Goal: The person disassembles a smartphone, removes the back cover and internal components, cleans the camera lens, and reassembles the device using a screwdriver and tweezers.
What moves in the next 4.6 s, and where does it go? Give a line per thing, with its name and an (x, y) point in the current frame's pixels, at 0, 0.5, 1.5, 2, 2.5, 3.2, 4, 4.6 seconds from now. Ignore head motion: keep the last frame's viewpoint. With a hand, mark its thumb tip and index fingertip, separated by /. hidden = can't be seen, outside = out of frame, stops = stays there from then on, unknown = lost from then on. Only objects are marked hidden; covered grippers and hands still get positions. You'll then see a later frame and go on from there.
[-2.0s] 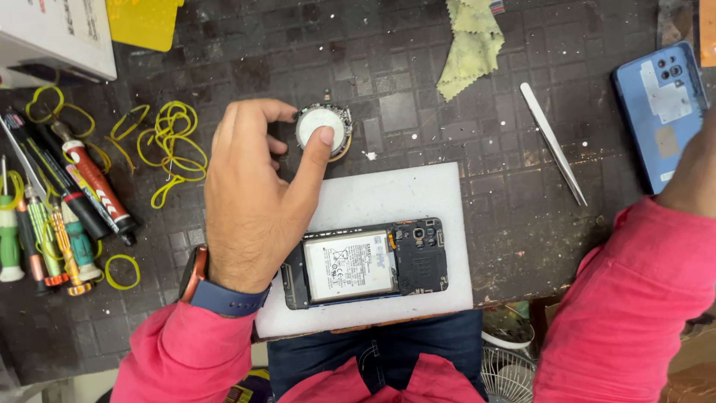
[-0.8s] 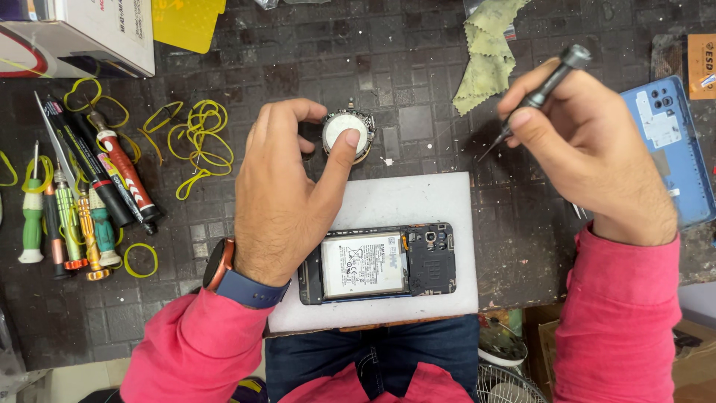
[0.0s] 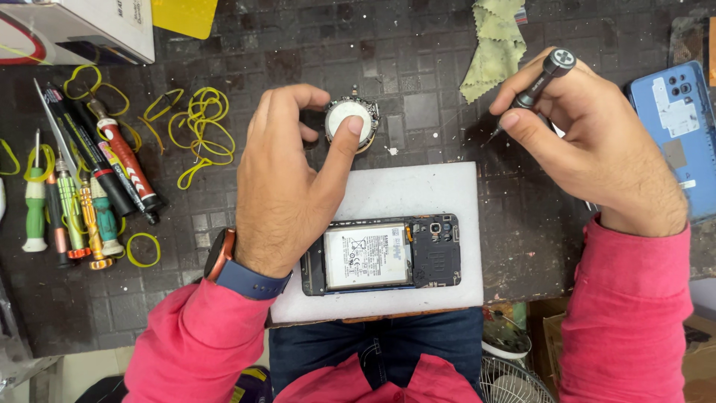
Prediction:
dark gray metal precision screwdriver: (528, 96) (569, 65) (535, 213) (530, 213) (535, 217) (537, 252) (492, 268) (506, 255)
left hand: (357, 125)/(319, 98) (373, 145)/(336, 97) (408, 271)/(439, 251) (412, 276)/(444, 253) (412, 275)/(447, 252) (409, 276)/(445, 250) (406, 274)/(438, 250) (409, 273)/(435, 247)
right hand: (505, 118)/(502, 109) (564, 59)/(564, 48) (502, 224)/(579, 174) (498, 225)/(570, 173) (504, 224)/(582, 177) (494, 241)/(596, 236) (509, 278)/(525, 259) (488, 268)/(559, 244)

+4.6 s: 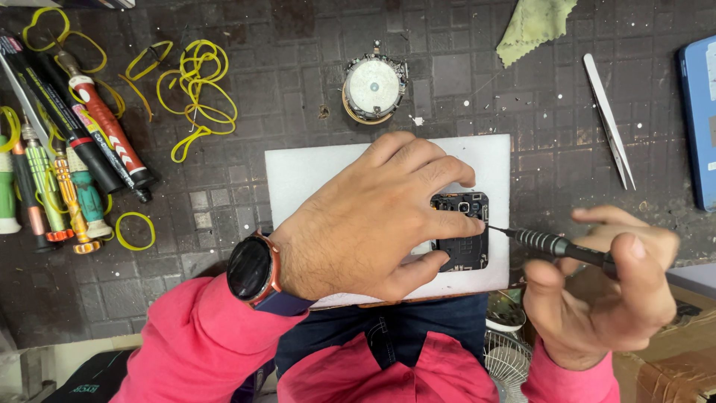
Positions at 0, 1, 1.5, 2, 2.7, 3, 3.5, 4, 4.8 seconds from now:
dark gray metal precision screwdriver: (556, 246) (548, 254) (652, 220) (648, 101) (614, 99) (606, 101) (641, 103) (607, 213) (542, 241)
left hand: (438, 261)/(470, 234) (441, 263)/(473, 236) (438, 264)/(468, 235) (438, 262)/(471, 230) (439, 264)/(470, 228) (439, 264)/(472, 227) (441, 263)/(474, 226) (433, 266)/(472, 227) (436, 268)/(439, 249)
right hand: (527, 257)/(632, 240) (520, 255)/(605, 243) (615, 216)/(681, 207) (602, 124)/(662, 94) (572, 107)/(663, 86) (572, 109)/(652, 90) (590, 128)/(694, 87) (556, 214)/(689, 181) (491, 241)/(606, 210)

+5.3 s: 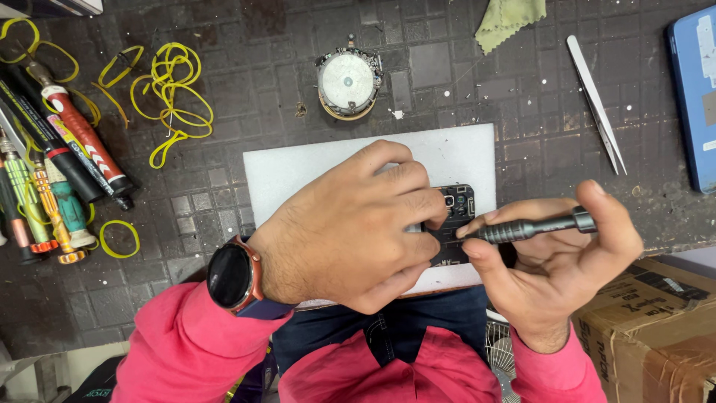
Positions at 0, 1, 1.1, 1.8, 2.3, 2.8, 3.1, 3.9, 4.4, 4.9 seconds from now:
dark gray metal precision screwdriver: (520, 229) (508, 260) (503, 267) (460, 264) (467, 274) (469, 274) (479, 271) (589, 193) (561, 56) (594, 51)
left hand: (419, 275)/(408, 260) (407, 260)/(419, 246) (407, 260)/(418, 247) (400, 250)/(409, 246) (400, 252)/(409, 245) (401, 252)/(407, 245) (403, 251)/(412, 246) (404, 249)/(415, 242) (405, 247)/(408, 237) (405, 245)/(409, 235)
right hand: (470, 234)/(583, 192) (462, 252)/(572, 243) (456, 254)/(559, 257) (481, 301)/(482, 267) (477, 267)/(490, 265) (456, 282)/(497, 267) (457, 281)/(508, 265) (553, 185)/(690, 159) (534, 70)/(608, 23) (566, 68)/(597, 54)

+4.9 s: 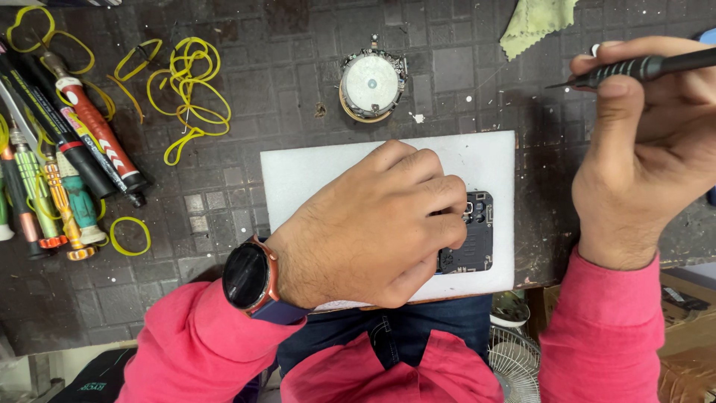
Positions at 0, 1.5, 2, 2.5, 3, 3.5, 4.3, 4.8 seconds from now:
dark gray metal precision screwdriver: (642, 68) (630, 202) (584, 254) (584, 255) (582, 256) (583, 253) (555, 325) (547, 308)
left hand: (429, 256)/(433, 247) (429, 285)/(462, 272) (436, 285)/(475, 268) (432, 282)/(480, 267) (432, 283)/(479, 268) (434, 283)/(479, 269) (430, 281)/(473, 270) (431, 283)/(470, 271)
right hand: (609, 83)/(645, 71) (606, 199)/(629, 192) (537, 257)/(639, 234) (533, 258)/(636, 236) (533, 259)/(635, 236) (536, 255)/(636, 235) (496, 288)/(569, 280) (546, 323)/(582, 307)

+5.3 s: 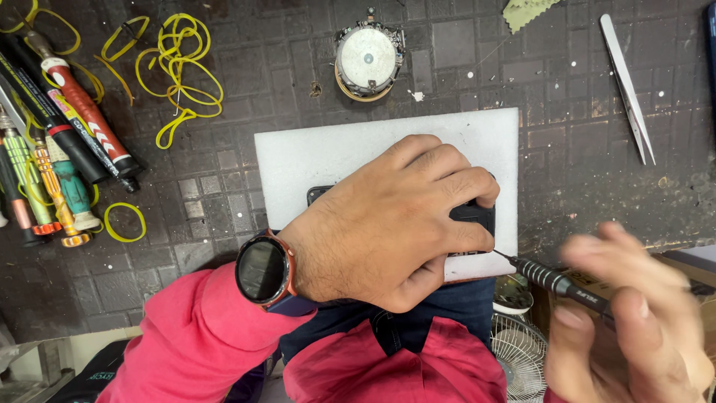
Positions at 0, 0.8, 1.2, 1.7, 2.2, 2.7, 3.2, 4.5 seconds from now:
dark gray metal precision screwdriver: (558, 284) (555, 282) (561, 277) (559, 285) (559, 284) (545, 292) (558, 284) (560, 100)
right hand: (565, 300)/(617, 290) (547, 295)/(607, 281) (538, 290)/(625, 275) (514, 286)/(616, 280) (527, 288)/(628, 288) (532, 293)/(612, 292) (522, 292)/(633, 283) (527, 88)/(601, 94)

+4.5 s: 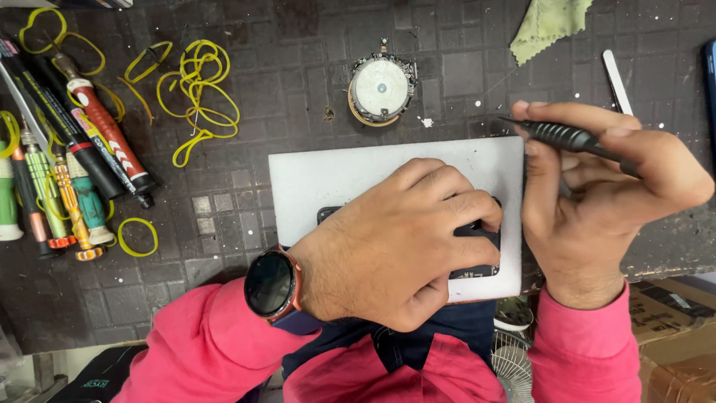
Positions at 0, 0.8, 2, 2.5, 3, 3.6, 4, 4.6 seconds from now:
dark gray metal precision screwdriver: (573, 139) (590, 122) (544, 259) (543, 262) (544, 259) (546, 269) (500, 318) (506, 316)
left hand: (437, 284)/(481, 264) (436, 283)/(480, 265) (437, 203)/(454, 200) (437, 204)/(453, 197) (441, 204)/(456, 197) (441, 205)/(457, 198) (438, 207)/(453, 200) (439, 202)/(443, 202)
right hand: (540, 124)/(615, 138) (549, 118)/(634, 122) (504, 269)/(590, 224) (499, 273)/(593, 230) (504, 267)/(599, 223) (497, 275)/(598, 247) (469, 300)/(538, 307) (535, 329)/(550, 322)

